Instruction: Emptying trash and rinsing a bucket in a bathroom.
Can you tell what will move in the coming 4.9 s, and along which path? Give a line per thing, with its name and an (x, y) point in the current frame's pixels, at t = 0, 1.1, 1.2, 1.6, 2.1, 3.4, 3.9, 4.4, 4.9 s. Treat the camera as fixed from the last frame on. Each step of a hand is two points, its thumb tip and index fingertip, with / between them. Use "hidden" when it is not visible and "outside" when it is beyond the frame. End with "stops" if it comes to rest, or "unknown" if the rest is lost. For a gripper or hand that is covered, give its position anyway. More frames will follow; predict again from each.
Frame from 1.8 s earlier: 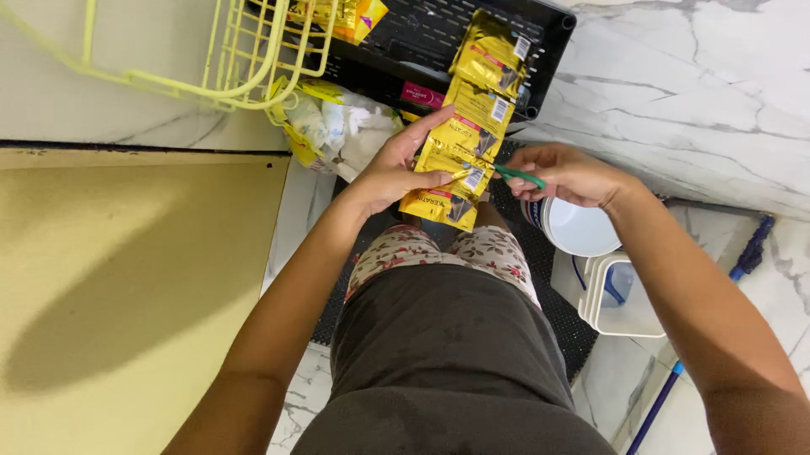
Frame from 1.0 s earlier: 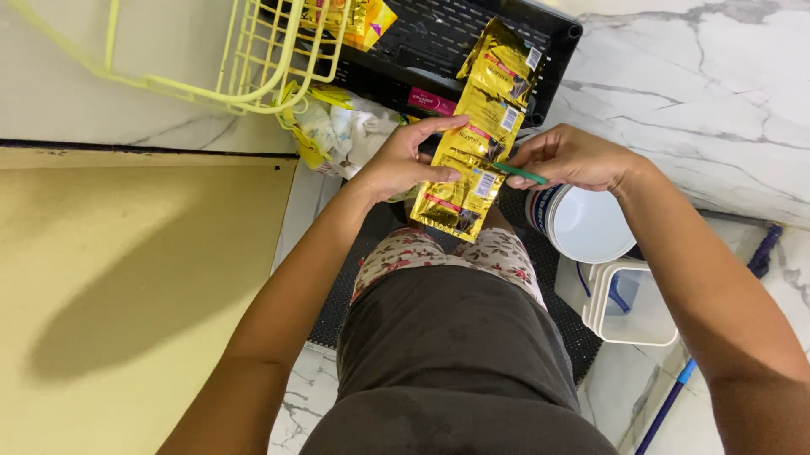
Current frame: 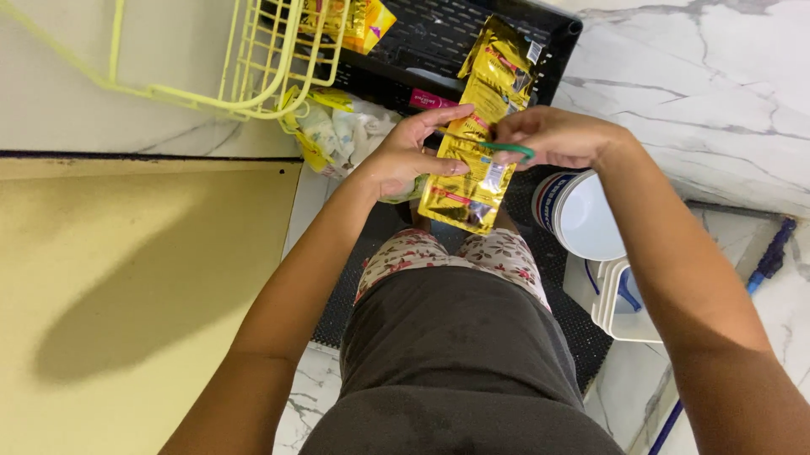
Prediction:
green-handled scissors: (491, 145) (624, 59) (593, 48) (593, 18) outside (571, 148) (571, 142) (583, 154) (588, 158)
strip of gold keratin sachets: (481, 133) (569, 55) (537, 54) outside (529, 13) (536, 73) (524, 75) (553, 75) (557, 76)
left hand: (462, 173)/(473, 109) (435, 57)/(438, 7) (429, 37)/(437, 18) outside (494, 88)/(531, 5) (490, 137)/(528, 37) (478, 115)/(512, 69) (497, 125)/(539, 33) (503, 131)/(543, 39)
right hand: (500, 157)/(507, 154) (606, 60)/(645, 32) (573, 62)/(603, 33) (552, 36)/outside (577, 21)/(564, 5) (573, 174)/(575, 159) (568, 164)/(578, 146) (584, 176)/(583, 154) (584, 185)/(582, 155)

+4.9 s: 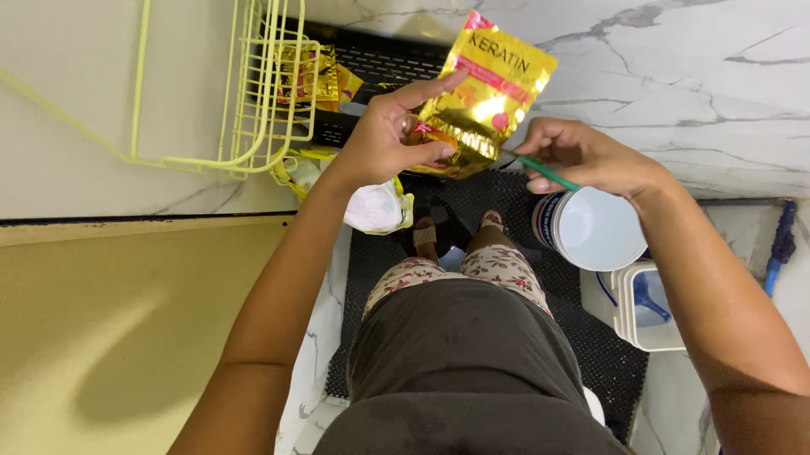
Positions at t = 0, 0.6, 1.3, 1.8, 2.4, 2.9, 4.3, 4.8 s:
green-handled scissors: (532, 166) (553, 154) (525, 152) (509, 146) (503, 151) (528, 152) (470, 142) (558, 142)
strip of gold keratin sachets: (481, 104) (477, 94) (478, 104) (466, 108) (472, 103) (460, 103) (441, 139) (440, 156)
left hand: (450, 154)/(462, 78) (450, 139)/(452, 56) (449, 153)/(456, 74) (438, 138)/(450, 89) (440, 152)/(458, 97) (436, 151)/(450, 87) (438, 157)/(450, 93) (436, 157)/(454, 102)
right hand: (533, 189)/(527, 165) (554, 179)/(545, 152) (533, 175)/(530, 159) (516, 170)/(513, 153) (516, 175)/(502, 154) (532, 176)/(522, 156) (478, 163)/(479, 151) (550, 158)/(563, 150)

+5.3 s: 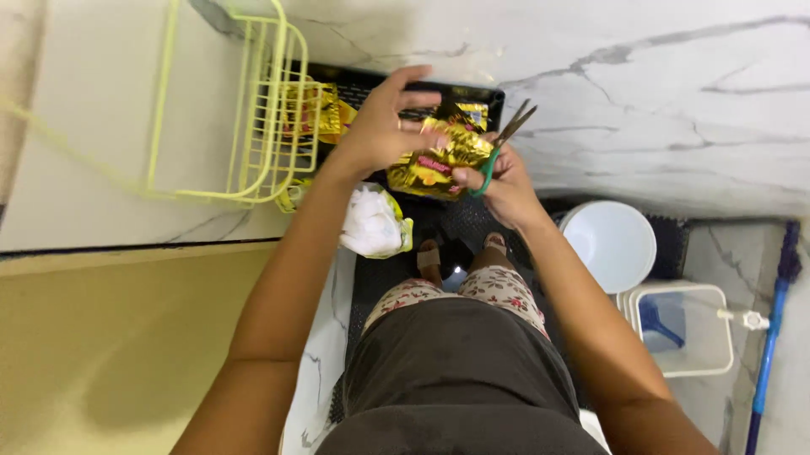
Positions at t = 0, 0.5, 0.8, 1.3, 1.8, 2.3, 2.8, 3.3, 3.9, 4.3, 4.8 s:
green-handled scissors: (497, 148) (549, 75) (547, 173) (527, 160) (512, 160) (494, 164) (483, 160) (476, 155) (471, 153) (584, 123) (500, 144)
strip of gold keratin sachets: (438, 159) (462, 111) (446, 100) (459, 106) (451, 109) (458, 113) (462, 117) (453, 126) (459, 125) (440, 145) (445, 152)
left hand: (442, 145)/(426, 70) (440, 149)/(453, 119) (433, 151)/(436, 103) (438, 153)/(446, 103) (432, 154)/(440, 107) (439, 164)/(447, 109) (443, 167)/(452, 113) (448, 174)/(461, 117) (449, 179)/(465, 108) (441, 173)/(461, 101) (453, 153)/(453, 72)
right hand: (456, 174)/(465, 144) (525, 74)/(501, 84) (547, 181)/(547, 164) (527, 183)/(520, 163) (520, 177)/(510, 162) (494, 185)/(491, 172) (489, 178)/(481, 161) (479, 176)/(470, 155) (474, 177)/(472, 163) (564, 153)/(572, 133) (480, 167)/(494, 122)

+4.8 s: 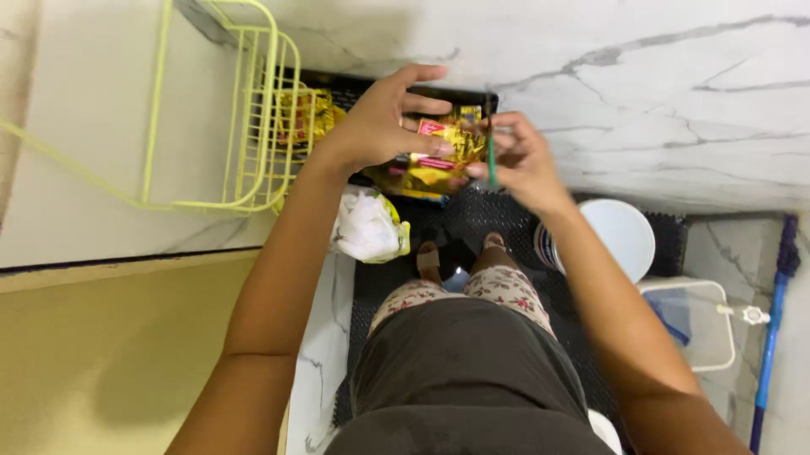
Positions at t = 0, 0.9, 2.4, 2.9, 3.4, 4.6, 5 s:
green-handled scissors: (491, 145) (540, 181) (475, 181) (460, 188) (445, 183) (361, 137) (361, 137)
strip of gold keratin sachets: (437, 154) (438, 127) (449, 157) (440, 208) (419, 222) (414, 113) (440, 139)
left hand: (444, 156)/(443, 75) (428, 160)/(431, 104) (446, 195)/(453, 124) (447, 214)/(457, 145) (430, 206)/(435, 133) (403, 124)/(410, 104) (410, 143)/(401, 144)
right hand: (472, 168)/(485, 124) (538, 198)/(532, 179) (483, 198)/(483, 185) (468, 206)/(449, 162) (443, 202)/(432, 168) (484, 157)/(488, 145) (455, 147)/(474, 130)

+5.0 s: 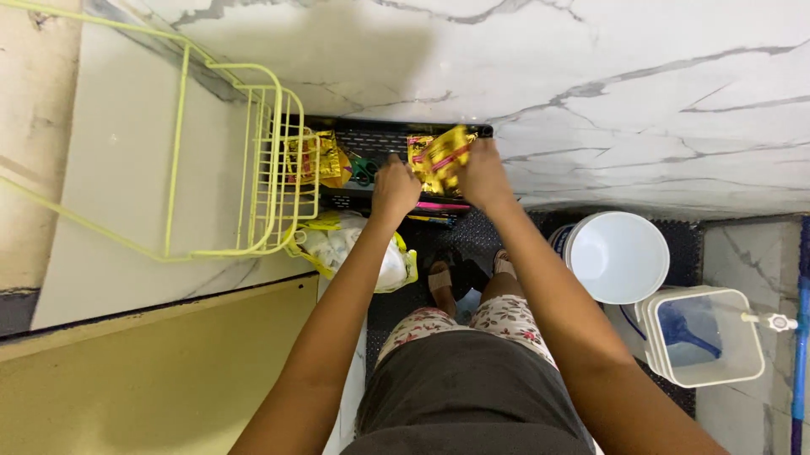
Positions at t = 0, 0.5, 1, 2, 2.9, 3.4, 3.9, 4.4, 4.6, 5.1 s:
strip of gold keratin sachets: (437, 162) (427, 151) (486, 155) (523, 155) (453, 166) (446, 137) (445, 144) stops
single gold keratin sachet: (311, 157) (311, 157) (311, 157) (311, 157) (311, 157) (311, 157) (311, 157) (308, 163) (338, 160) (389, 146)
orange-yellow keratin sachet: (339, 168) (339, 168) (339, 168) (339, 168) (339, 168) (339, 168) (339, 168) (355, 147) (361, 139) (378, 116)
left hand: (409, 168)/(400, 169) (431, 159)/(417, 145) (403, 159)/(399, 143) (453, 182)/(433, 146) (451, 196)/(441, 146) (454, 164)/(430, 110) (372, 210)/(341, 184) (356, 227)/(328, 203) (357, 216)/(329, 195) (383, 168)/(379, 158)
right hand: (452, 169)/(469, 151) (428, 177)/(455, 143) (493, 158)/(516, 144) (532, 159)/(536, 142) (474, 193)/(467, 133) (472, 152)/(464, 113) (335, 165)/(330, 146) (331, 184)/(336, 152) (347, 160)/(356, 147) (428, 141)/(418, 142)

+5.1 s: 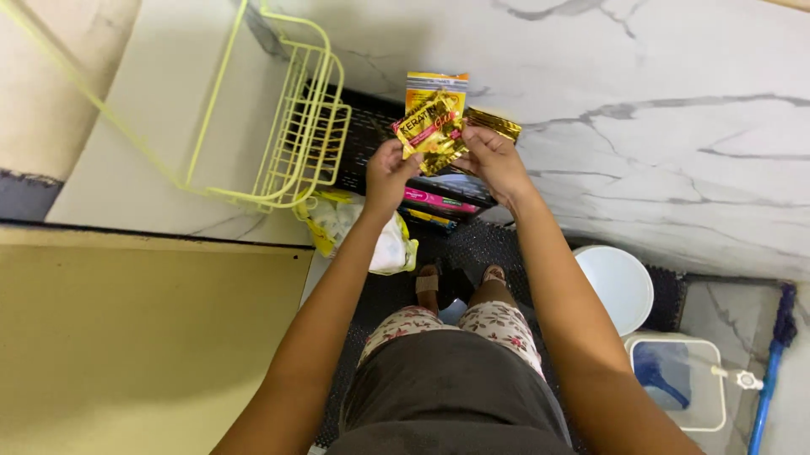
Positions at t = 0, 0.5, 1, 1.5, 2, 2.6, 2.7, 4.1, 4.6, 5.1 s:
single gold keratin sachet: (430, 131) (518, 130) (477, 150) (481, 148) (481, 148) (481, 148) (481, 148) hidden hidden hidden
orange-yellow keratin sachet: (435, 96) (432, 144) (416, 177) (424, 211) (402, 200) (350, 251) (350, 252) hidden hidden hidden
pale blue comb: (453, 182) (453, 182) (453, 182) (453, 182) (453, 182) (453, 182) (453, 182) (374, 128) (360, 125) (378, 155)
left hand: (418, 153)/(415, 144) (421, 156)/(408, 167) (408, 196)/(393, 189) (414, 224)/(407, 221) (390, 215)/(383, 213) (345, 256)/(351, 261) (346, 258)/(351, 260) (387, 215)/(389, 227) (383, 221)/(385, 229) (374, 228)/(377, 236)
right hand: (467, 135)/(457, 135) (522, 149)/(527, 149) (487, 160)/(500, 164) (494, 173)/(501, 170) (417, 217)/(408, 200) (340, 245)/(338, 242) (344, 248)/(340, 245) (400, 123)/(401, 125) (421, 173)/(409, 132) (429, 169)/(432, 148)

